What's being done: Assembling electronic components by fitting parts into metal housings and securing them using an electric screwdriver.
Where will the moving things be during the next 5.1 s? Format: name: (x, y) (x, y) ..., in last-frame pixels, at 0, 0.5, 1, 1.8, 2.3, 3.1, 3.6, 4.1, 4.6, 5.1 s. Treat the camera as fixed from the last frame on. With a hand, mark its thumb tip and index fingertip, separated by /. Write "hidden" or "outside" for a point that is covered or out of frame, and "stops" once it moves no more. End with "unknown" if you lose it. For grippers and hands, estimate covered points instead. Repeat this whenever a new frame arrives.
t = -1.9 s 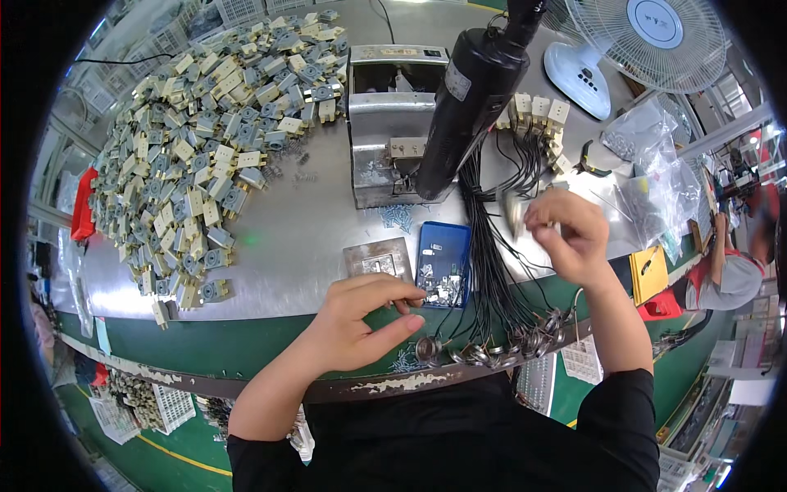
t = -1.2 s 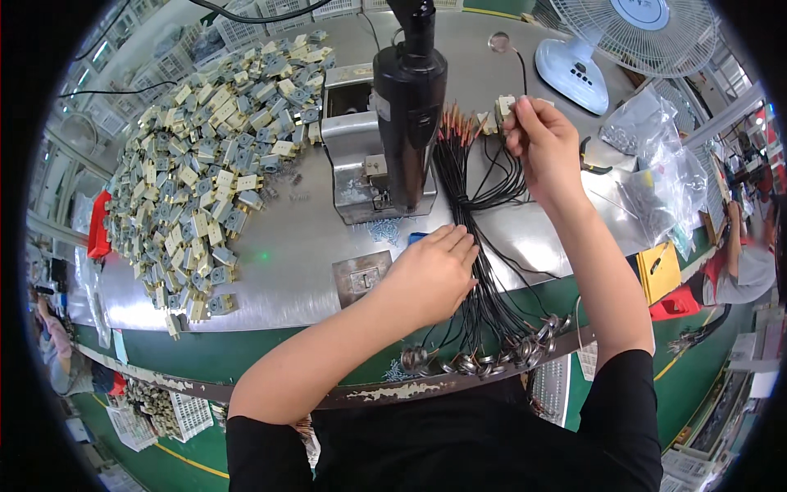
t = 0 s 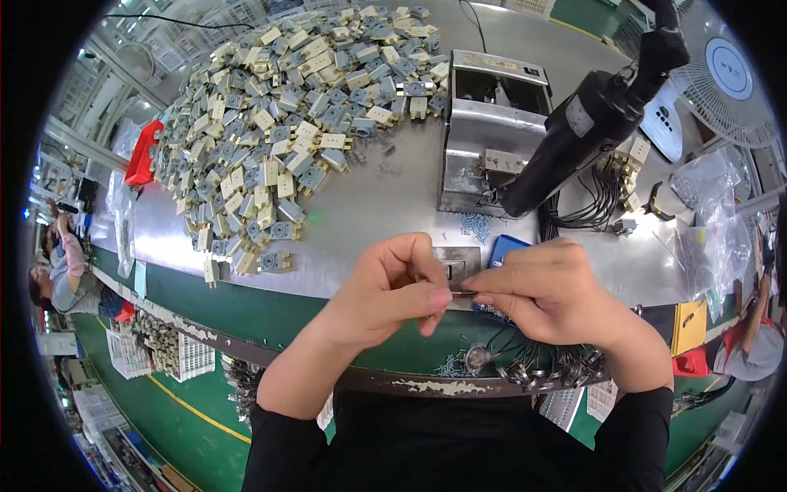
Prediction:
round metal capsule with black lead: (448, 292) (445, 277) (470, 293) (453, 319) (467, 303) (453, 278) (463, 322) (450, 283) (460, 302) (459, 349)
grey and cream switch housing: (277, 261) (277, 261) (277, 261) (277, 261) (277, 261) (277, 261) (277, 261) (277, 261) (277, 261) (278, 279)
left hand: (439, 291)/(431, 281) (448, 292)/(458, 266) (466, 298)/(493, 272) (450, 360)/(453, 310) (472, 315)/(456, 291) (447, 283)/(453, 265) (445, 327)/(472, 323) (462, 304)/(460, 277) (434, 327)/(434, 295) (261, 304)/(246, 286)
right hand: (486, 294)/(476, 283) (491, 286)/(484, 275) (507, 286)/(508, 279) (480, 317)/(493, 308) (489, 294)/(500, 291) (500, 300)/(478, 263) (494, 314)/(489, 294) (497, 291)/(464, 274) (478, 333)/(446, 290) (504, 337)/(499, 319)

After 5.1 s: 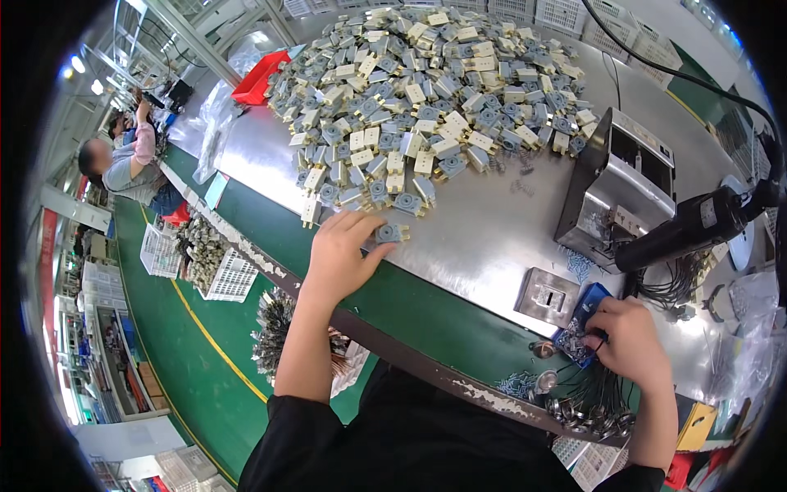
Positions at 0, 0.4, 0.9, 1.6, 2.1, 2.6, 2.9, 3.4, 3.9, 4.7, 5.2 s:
round metal capsule with black lead: (542, 349) (529, 350) (532, 344) (554, 333) (559, 336) (550, 337) (549, 331) (549, 331) (549, 331) (586, 325) (601, 256)
grey and cream switch housing: (390, 232) (443, 263) (539, 279) (553, 287) (553, 287) (553, 287) (553, 287) (553, 287) (553, 287) (552, 284) (554, 280)
small metal spring: hidden hidden hidden hidden hidden (519, 175) (555, 215) (570, 247) hidden hidden hidden
left hand: (388, 246)/(381, 223) (438, 276)/(439, 252) (539, 289)/(551, 267) (544, 215)/(543, 199) (525, 189)/(524, 172) (519, 184)/(517, 174) (542, 206)/(548, 204) (561, 245)/(565, 240) (535, 225)/(541, 217) (554, 272)/(560, 262) (565, 288)/(572, 268)
right hand: (593, 345)/(595, 329) (585, 345)/(591, 337) (597, 333)/(598, 326) (616, 325)/(602, 305) (607, 333)/(604, 318) (601, 346)/(592, 330) (598, 296)/(600, 272) (578, 255)/(581, 240) (570, 255)/(573, 248) (612, 324)/(609, 319) (630, 279)/(621, 274)

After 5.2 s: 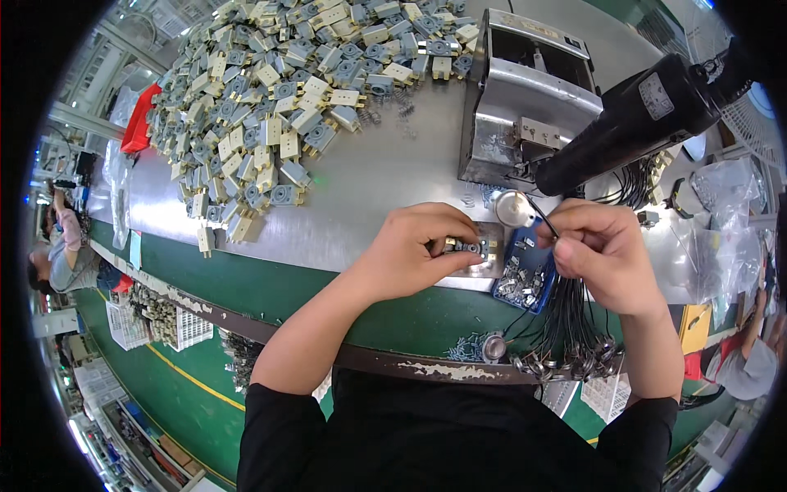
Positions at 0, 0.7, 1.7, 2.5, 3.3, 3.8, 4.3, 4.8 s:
round metal capsule with black lead: (513, 209) (477, 244) (477, 247) (470, 251) (465, 254) (469, 249) stops
black electric screwdriver: (631, 123) (631, 123) (631, 123) (631, 123) (631, 123) (621, 102) (635, 83) (627, 77)
right hand: (553, 245)/(541, 236) (518, 245)/(514, 236) (510, 237)/(505, 229) (484, 252)/(478, 242) (544, 246)/(568, 231) (681, 102)/(563, 50) (692, 82)/(585, 22) (684, 66)/(579, 26)

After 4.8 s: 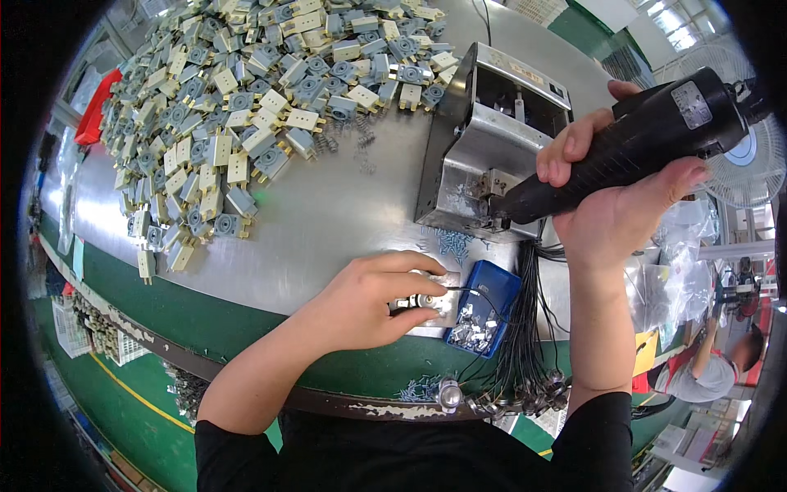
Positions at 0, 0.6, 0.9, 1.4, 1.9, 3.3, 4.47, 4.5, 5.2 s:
round metal capsule with black lead: (427, 300) (413, 312) (406, 314) (407, 317) (412, 314) (423, 314) (391, 320) (392, 320) (411, 332)
grey and cream switch housing: (417, 301) (399, 318) (390, 321) (391, 324) (399, 322) (413, 320) (373, 329) (373, 329) (395, 344)
black electric screwdriver: (630, 145) (584, 281) (570, 284) (546, 316) (620, 266) (629, 163) (465, 331) (465, 331) (572, 235)
left hand: (425, 316)/(438, 295) (412, 325)/(425, 305) (407, 328)/(416, 308) (410, 331)/(419, 310) (414, 327)/(425, 306) (423, 328)/(434, 305) (401, 336)/(400, 314) (401, 336)/(400, 314) (407, 344)/(417, 323)
right hand: (722, 182)/(598, 84) (653, 413)/(511, 181) (608, 401)/(500, 193) (558, 439)/(466, 284) (702, 358)/(614, 176) (723, 232)/(593, 94) (482, 463)/(373, 291) (478, 462)/(373, 284) (639, 355)/(530, 151)

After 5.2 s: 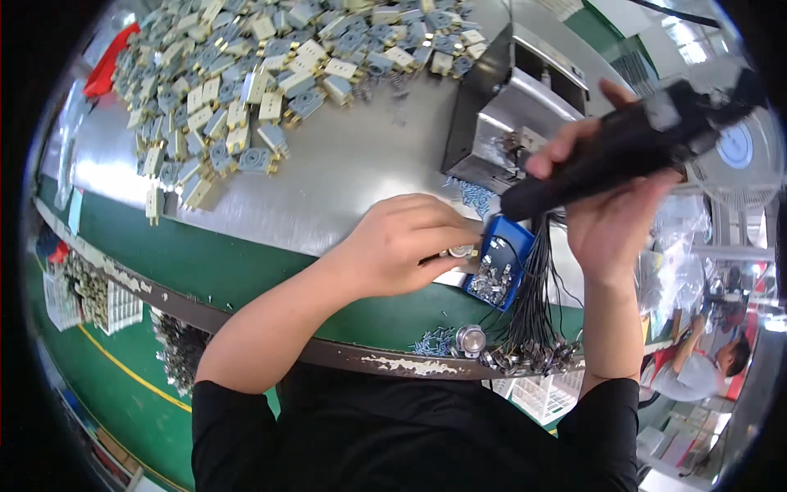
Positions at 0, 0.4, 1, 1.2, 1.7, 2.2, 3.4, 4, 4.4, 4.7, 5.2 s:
round metal capsule with black lead: (461, 250) (475, 264) (528, 242) (537, 253) hidden hidden hidden hidden hidden hidden hidden
grey and cream switch housing: (455, 252) (459, 264) (492, 240) (491, 250) (669, 165) (656, 149) (656, 149) (656, 149) hidden hidden hidden
black electric screwdriver: (615, 150) (644, 123) stops
round metal capsule with black lead: hidden (475, 325) (475, 325) (475, 325) (475, 325) (462, 322) (452, 305) (419, 249) (468, 270) (471, 274) (457, 284)
left hand: (454, 265)/(470, 239) (470, 278)/(482, 258) (516, 259)/(525, 225) (525, 278)/(537, 212) (531, 318)/(543, 277) (509, 335)/(530, 310) (526, 344)/(551, 302) (522, 260)/(505, 253) (505, 267)/(510, 256) (510, 276)/(523, 256) (490, 315)/(492, 262)
right hand: (691, 187)/(589, 80) (654, 211)/(626, 163) (534, 266)/(547, 228) (553, 268)/(564, 237) (667, 150)/(689, 152) (568, 291)/(571, 283) (558, 297)/(568, 277) (549, 275)/(546, 259) (553, 265)/(554, 256) (548, 270)/(550, 256) (534, 280)/(544, 271)

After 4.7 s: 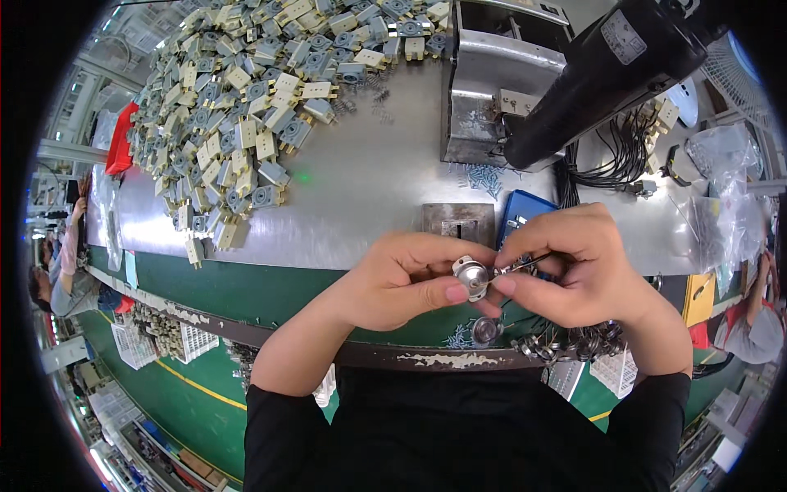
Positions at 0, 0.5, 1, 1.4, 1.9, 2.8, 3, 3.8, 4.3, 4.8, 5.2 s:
round metal capsule with black lead: (472, 278) (461, 291) (465, 266) (451, 241) (466, 280) (460, 255) (456, 241) (499, 325) (468, 310) (543, 260) (574, 252)
grey and cream switch housing: (267, 196) (267, 196) (267, 196) (267, 196) (267, 196) (267, 196) (267, 196) (275, 222) (313, 260) (442, 247) (469, 243)
left hand: (465, 293)/(489, 267) (461, 329)/(455, 278) (452, 269)/(455, 258) (440, 247)/(450, 226) (459, 287)/(483, 278) (457, 274)/(462, 289) (462, 261)/(467, 262) (254, 259)/(236, 221) (296, 300)/(266, 263) (428, 294)/(436, 250) (464, 269)/(472, 241)
right hand: (507, 283)/(509, 268) (490, 296)/(501, 285) (496, 271)/(494, 254) (502, 276)/(476, 240) (509, 308)/(479, 279) (491, 280)/(461, 249) (481, 281)/(450, 243) (530, 311)/(531, 291) (529, 302)/(523, 292) (575, 257)/(544, 227) (572, 248)/(561, 231)

